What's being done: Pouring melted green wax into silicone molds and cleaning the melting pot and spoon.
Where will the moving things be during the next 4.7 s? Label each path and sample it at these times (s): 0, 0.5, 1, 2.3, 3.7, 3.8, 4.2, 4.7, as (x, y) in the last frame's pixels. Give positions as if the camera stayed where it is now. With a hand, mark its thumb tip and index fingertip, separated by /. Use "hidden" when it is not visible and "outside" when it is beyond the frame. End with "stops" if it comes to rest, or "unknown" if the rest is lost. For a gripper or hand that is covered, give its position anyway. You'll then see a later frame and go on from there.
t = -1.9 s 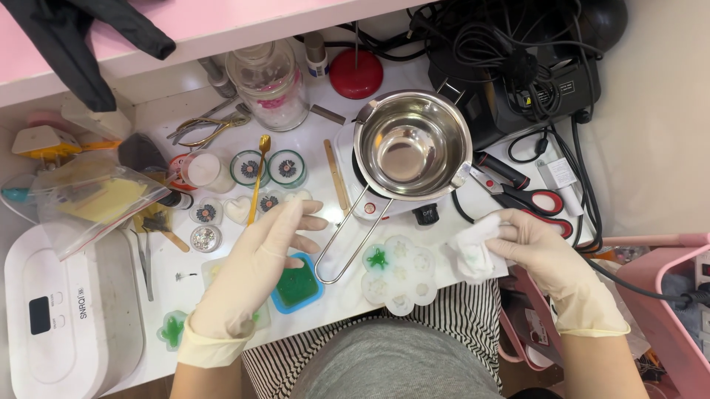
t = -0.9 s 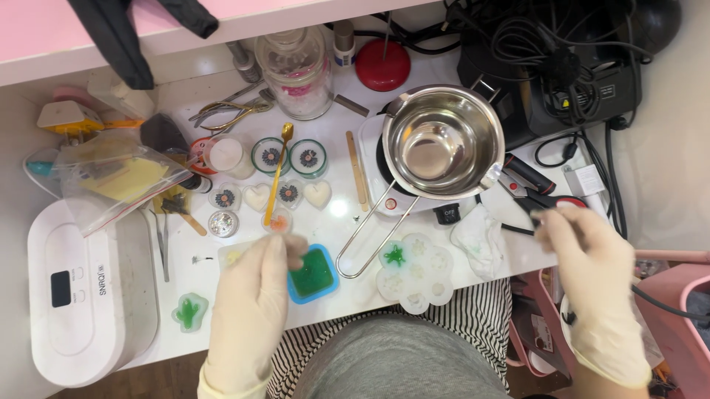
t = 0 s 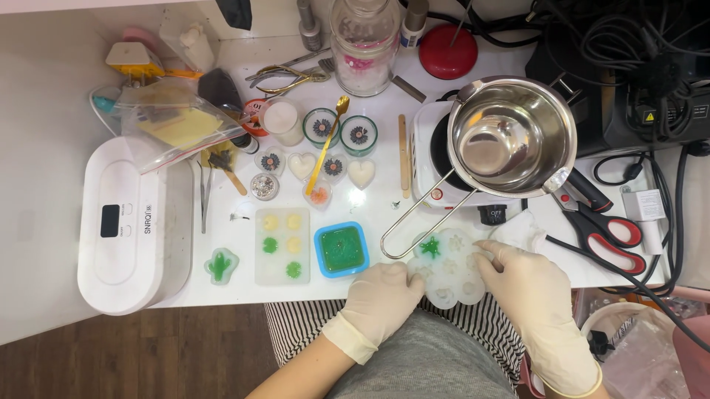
translucent flower-shaped silicone mold: (448, 268) (448, 269) (449, 269) (447, 269) (480, 254) stops
left hand: (421, 275)/(401, 289) (420, 277)/(403, 288) (415, 275)/(400, 285) (416, 267)/(407, 271) (325, 259)/(316, 267) stops
right hand: (478, 260)/(480, 244) (481, 261)/(485, 247) (481, 264)/(485, 250) (478, 272)/(486, 253) (364, 246)/(375, 245) stops

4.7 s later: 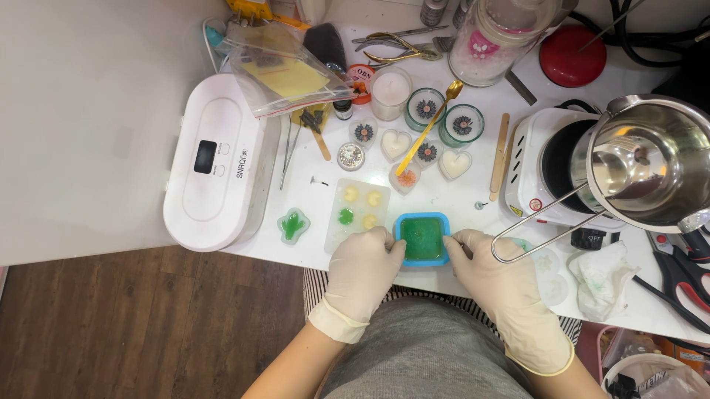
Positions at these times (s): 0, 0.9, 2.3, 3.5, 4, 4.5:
left hand: (401, 245)/(390, 253) (349, 243)/(341, 254) (332, 268)/(320, 238) (298, 173)/(302, 170) (357, 192)/(348, 179) (366, 194)/(356, 170)
right hand: (449, 242)/(455, 242) (454, 248)/(462, 244) (383, 300)/(386, 257) (431, 270)/(420, 239) (459, 274)/(450, 232) (503, 286)/(497, 278)

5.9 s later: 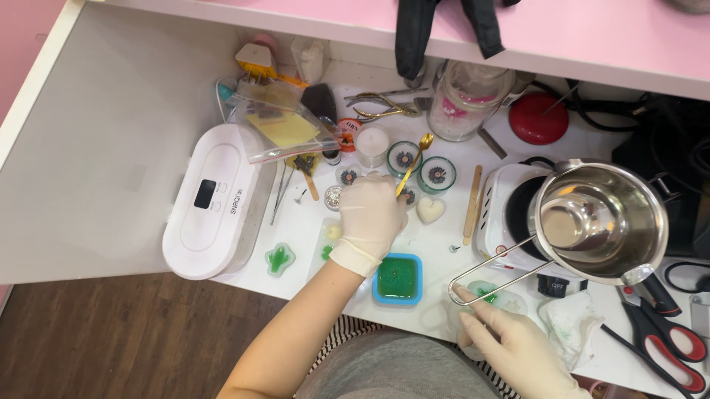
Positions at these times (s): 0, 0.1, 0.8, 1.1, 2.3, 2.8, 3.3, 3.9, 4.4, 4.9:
left hand: (406, 198)/(389, 196) (400, 197)/(387, 195) (443, 208)/(436, 200) (450, 196)/(446, 182) (433, 175)/(430, 155) (432, 178)/(432, 162) (435, 178)/(427, 156) (427, 187)/(427, 154) (443, 175)/(429, 149) (434, 173)/(438, 159)
right hand: (463, 322)/(454, 284) (465, 322)/(455, 284) (493, 308)/(489, 271) (509, 306)/(508, 274) (590, 271)/(581, 232) (579, 272)/(573, 237) (571, 279)/(567, 243) (579, 281)/(574, 249) (579, 282)/(569, 246) (574, 287)/(570, 255)

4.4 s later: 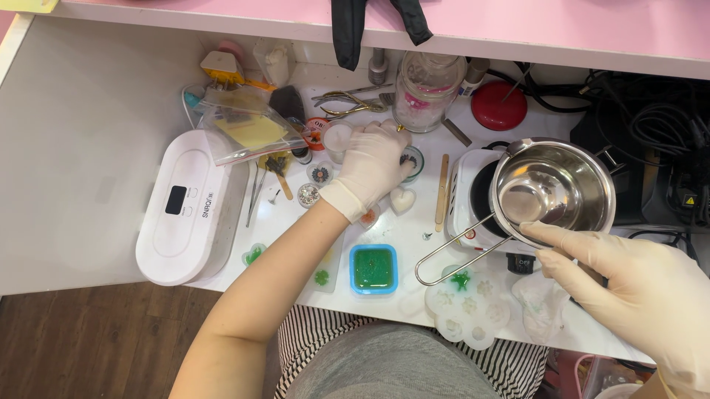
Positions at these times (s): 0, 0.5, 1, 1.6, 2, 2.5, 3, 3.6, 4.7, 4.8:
dark flower decoration: (408, 164) (408, 164) (408, 164) (408, 164) (408, 164) hidden hidden (417, 148) (524, 195) (524, 195)
left hand: (413, 169)/(397, 145) (405, 168)/(407, 154) (406, 168)/(409, 152) (349, 135)/(357, 128) (322, 184)/(327, 169) (405, 166)/(403, 157) (405, 167)/(406, 149) (410, 156)/(416, 140) (400, 161)/(398, 162) (402, 174)/(398, 173)
right hand: (541, 259)/(531, 227) (537, 264)/(533, 235) (537, 270)/(531, 238) (551, 262)/(539, 230) (565, 248)/(552, 220) (556, 248)/(545, 221) (547, 247)/(539, 222) (585, 251)/(572, 222) (517, 271)/(529, 273) (516, 271)/(532, 279)

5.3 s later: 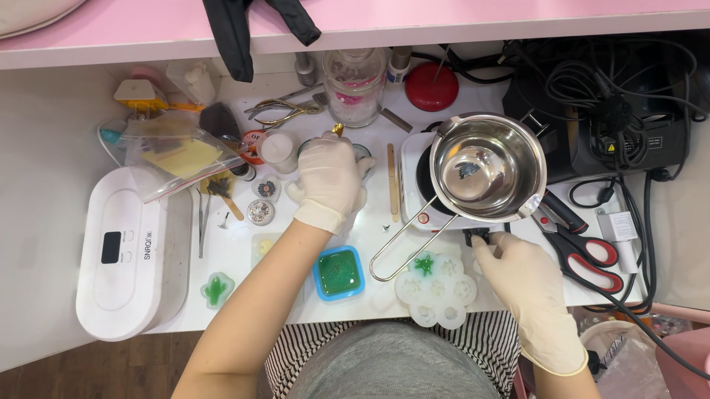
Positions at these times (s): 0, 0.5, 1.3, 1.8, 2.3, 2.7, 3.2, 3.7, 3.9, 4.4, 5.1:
dark flower decoration: (266, 188) (266, 188) (266, 188) (266, 188) (266, 188) (266, 188) (266, 188) (264, 188) (266, 187) (267, 188) (353, 161)
left hand: (372, 163)/(341, 161) (359, 161)/(341, 155) (473, 174)/(471, 160) (440, 164)/(432, 156) (276, 211)/(276, 202) (216, 236)/(219, 229) (248, 215)/(244, 205) (269, 189)/(254, 186) (274, 189)/(254, 186) (274, 191)/(258, 190) (355, 166)/(346, 158)
right hand: (475, 245)/(491, 251) (476, 246)/(490, 248) (480, 259)/(490, 251) (464, 257)/(487, 263) (469, 242)/(497, 242) (478, 242)/(501, 244) (476, 245)/(504, 239) (477, 245)/(504, 237) (479, 243)/(506, 240) (477, 245)/(502, 241) (477, 247)/(498, 243)

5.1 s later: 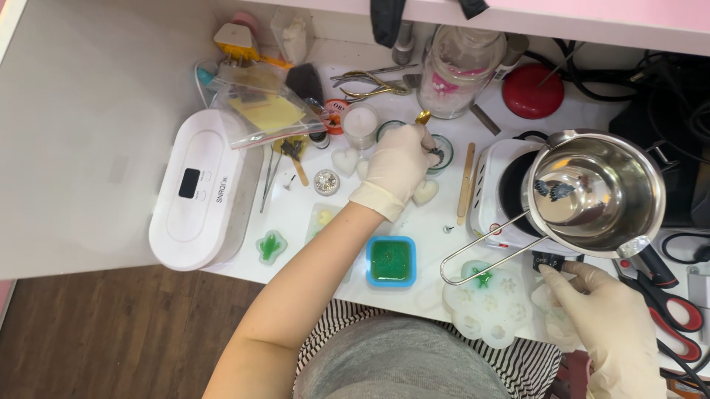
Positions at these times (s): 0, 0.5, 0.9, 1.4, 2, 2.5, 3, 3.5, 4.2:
left hand: (435, 158)/(427, 148) (436, 155)/(421, 139) (433, 152)/(423, 141) (412, 138)/(413, 130) (398, 182)/(393, 173) (415, 188)/(415, 188) (370, 204)/(360, 186) (393, 224)/(371, 189) (352, 185)/(356, 161)
right hand: (546, 273)/(566, 274) (543, 273)/(564, 273) (543, 274)/(564, 273) (543, 274)/(560, 274) (565, 274)/(580, 284) (555, 284)/(567, 303) (562, 287)/(569, 301) stops

